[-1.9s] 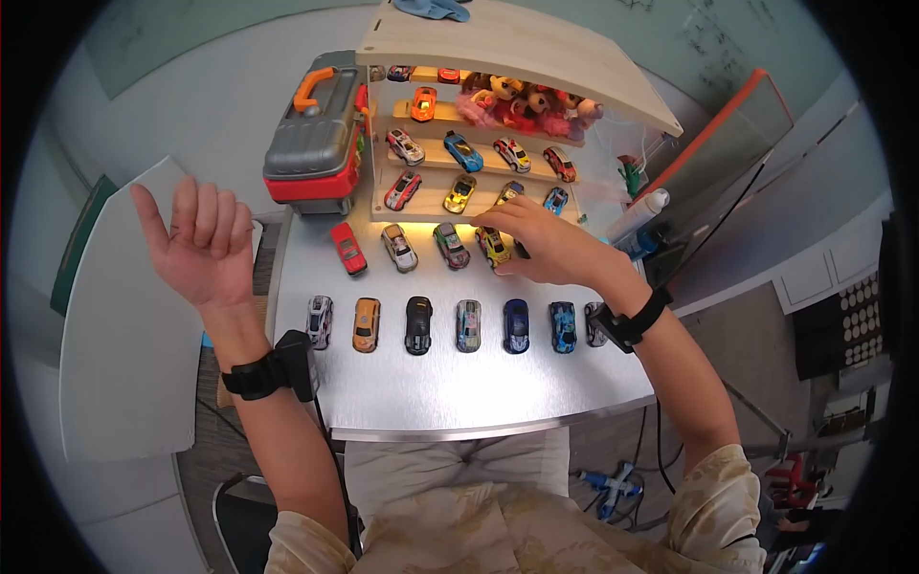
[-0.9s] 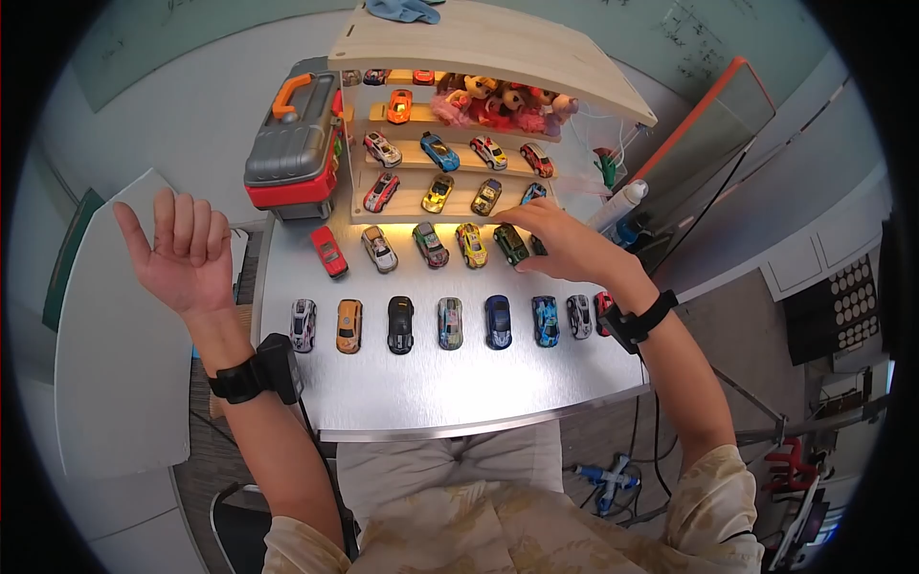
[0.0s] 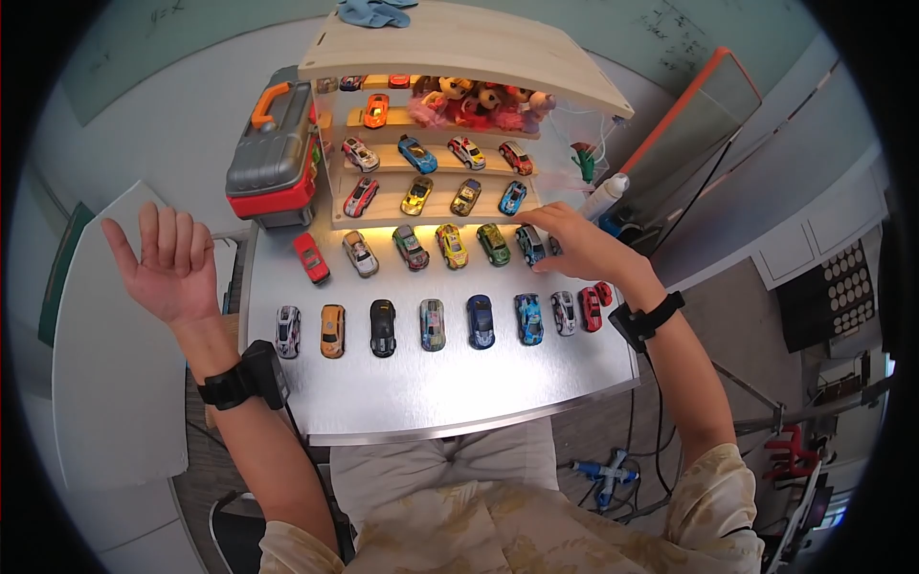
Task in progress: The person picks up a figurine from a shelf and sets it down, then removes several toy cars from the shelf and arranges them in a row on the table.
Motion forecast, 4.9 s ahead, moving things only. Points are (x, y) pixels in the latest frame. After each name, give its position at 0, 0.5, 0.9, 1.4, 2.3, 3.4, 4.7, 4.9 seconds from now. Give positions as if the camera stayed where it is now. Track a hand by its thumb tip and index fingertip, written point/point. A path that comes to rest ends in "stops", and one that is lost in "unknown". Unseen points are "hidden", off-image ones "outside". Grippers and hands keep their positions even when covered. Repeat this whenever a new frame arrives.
small light blue toy van: (554, 245) (563, 243) (570, 243) (574, 246) hidden hidden (575, 245) (575, 245)
right hand: (541, 268)/(518, 217) (572, 259)/(556, 228) (580, 258)/(564, 230) (582, 261)/(566, 231) (550, 263)/(532, 219) (459, 269)/(445, 220) (597, 363)/(609, 384) (595, 363)/(607, 384)

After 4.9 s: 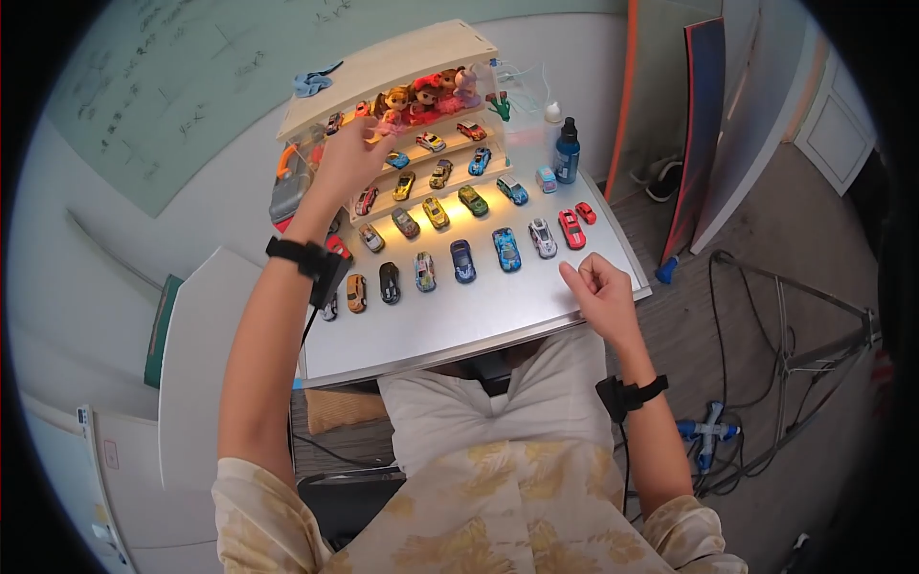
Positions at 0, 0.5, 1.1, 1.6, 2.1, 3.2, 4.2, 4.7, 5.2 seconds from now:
left hand: (392, 137)/(374, 128) (406, 116)/(396, 109) (293, 179)/(302, 178) (238, 318)/(253, 324) (243, 315)/(260, 321) (352, 259)/(336, 227) (342, 231)/(328, 220) (373, 179)/(357, 172) (407, 165)/(392, 148)
right hand: (564, 269)/(590, 290) (563, 271)/(589, 289) (564, 269)/(587, 288) (590, 219)/(582, 192) (583, 206)/(572, 190) (565, 85)/(526, 87) (541, 93)/(502, 102) (539, 95)/(500, 105) (545, 93)/(505, 98)

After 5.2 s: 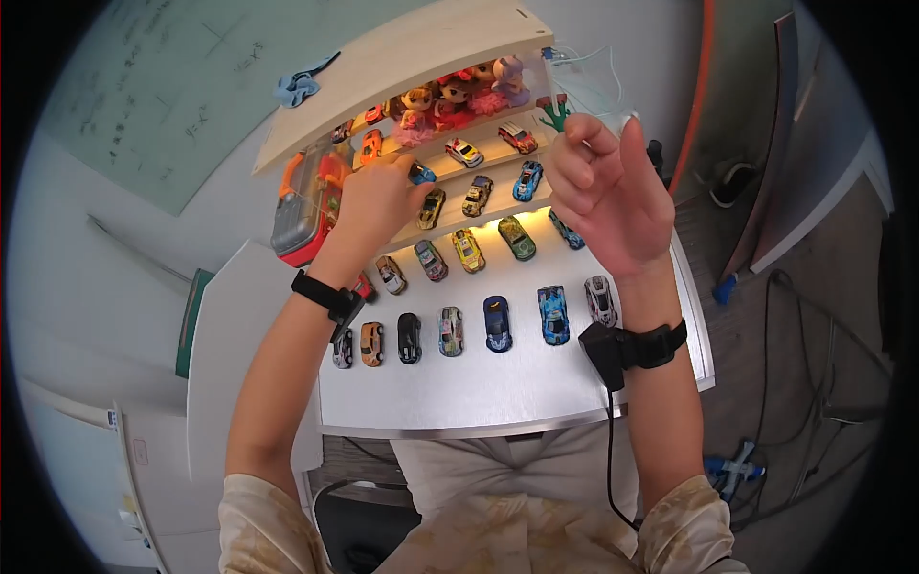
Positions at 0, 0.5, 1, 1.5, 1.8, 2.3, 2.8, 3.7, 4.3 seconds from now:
bright blue toy race car: (527, 181) (527, 181) (527, 181) (527, 181) (527, 181) (527, 181) (533, 174) (545, 177) (544, 179)
left hand: (430, 188)/(411, 164) (438, 182)/(419, 158) (482, 168)/(468, 147) (530, 158)/(523, 128) (533, 155)/(524, 131) (534, 150)/(524, 130) (539, 193)/(538, 190) (544, 196)/(548, 191) (488, 178)/(473, 167)
right hand: (635, 123)/(568, 130) (653, 122)/(583, 122) (701, 123)/(627, 106) (723, 124)/(650, 98) stops

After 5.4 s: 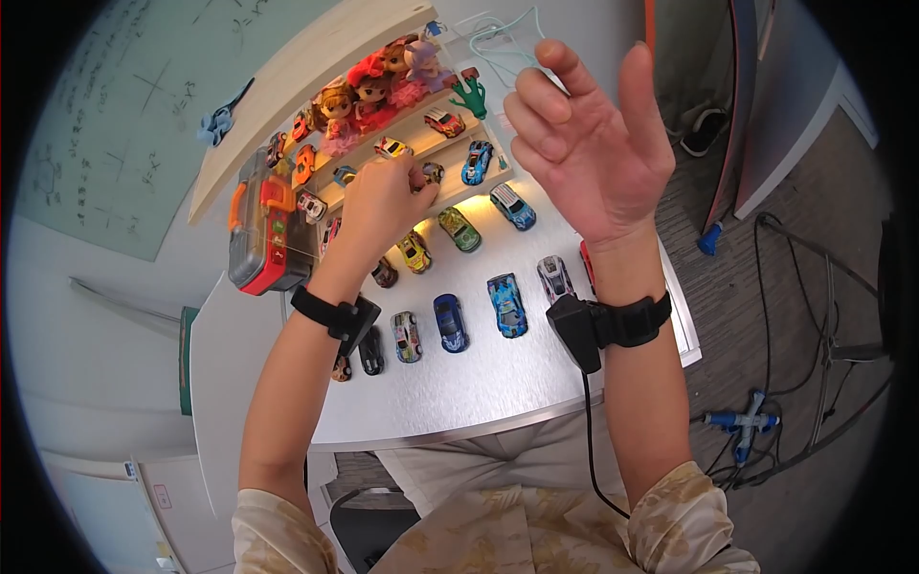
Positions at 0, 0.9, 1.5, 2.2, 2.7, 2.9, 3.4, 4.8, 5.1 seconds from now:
left hand: (433, 189)/(412, 187) (378, 221)/(359, 221) (351, 205)/(330, 215) (338, 241)/(323, 239) (318, 223)/(304, 234) (230, 238)/(252, 261) (156, 340)/(179, 345) (174, 354)/(188, 349) (176, 354)/(187, 348)
right hand: (658, 61)/(533, 48) (650, 60)/(530, 50) (648, 61)/(535, 50) (634, 61)/(524, 60) (630, 62)/(518, 61) (625, 62)/(508, 62) (528, 78)/(436, 104) (313, 330)/(285, 310) (301, 326)/(274, 306)

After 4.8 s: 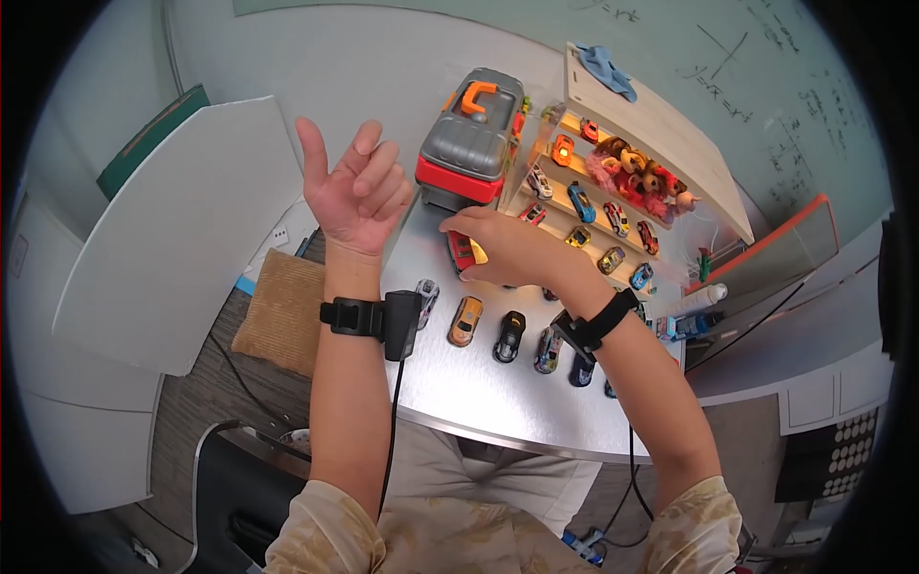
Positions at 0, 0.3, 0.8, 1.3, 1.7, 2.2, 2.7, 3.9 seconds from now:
right hand: (470, 276)/(447, 230) (488, 270)/(469, 223) (519, 290)/(499, 243) (528, 279)/(510, 233) (566, 300)/(548, 252) (561, 302)/(541, 254) (555, 301)/(539, 252) (586, 314)/(576, 266)

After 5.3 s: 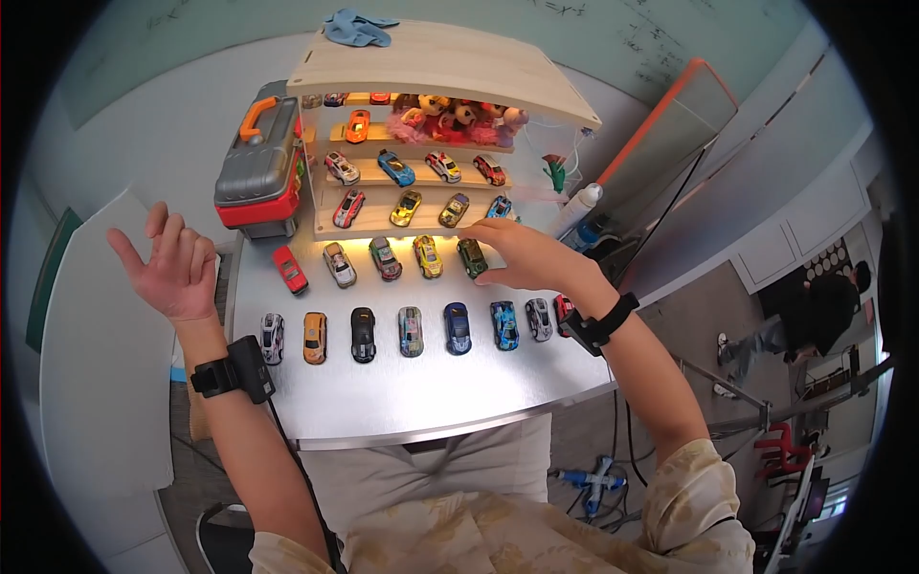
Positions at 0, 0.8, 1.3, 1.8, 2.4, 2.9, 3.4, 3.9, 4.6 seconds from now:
blue spray bottle: (584, 235) (584, 235) (584, 235) (584, 235) (584, 235) (582, 221) (569, 210) stops
right hand: (482, 278)/(464, 233) (530, 275)/(506, 235) (522, 274)/(500, 234) (558, 262)/(543, 237) (598, 238)/(618, 225) (557, 223)/(572, 225) (568, 222)/(584, 211) (575, 294)/(573, 278) (595, 318)/(601, 286)

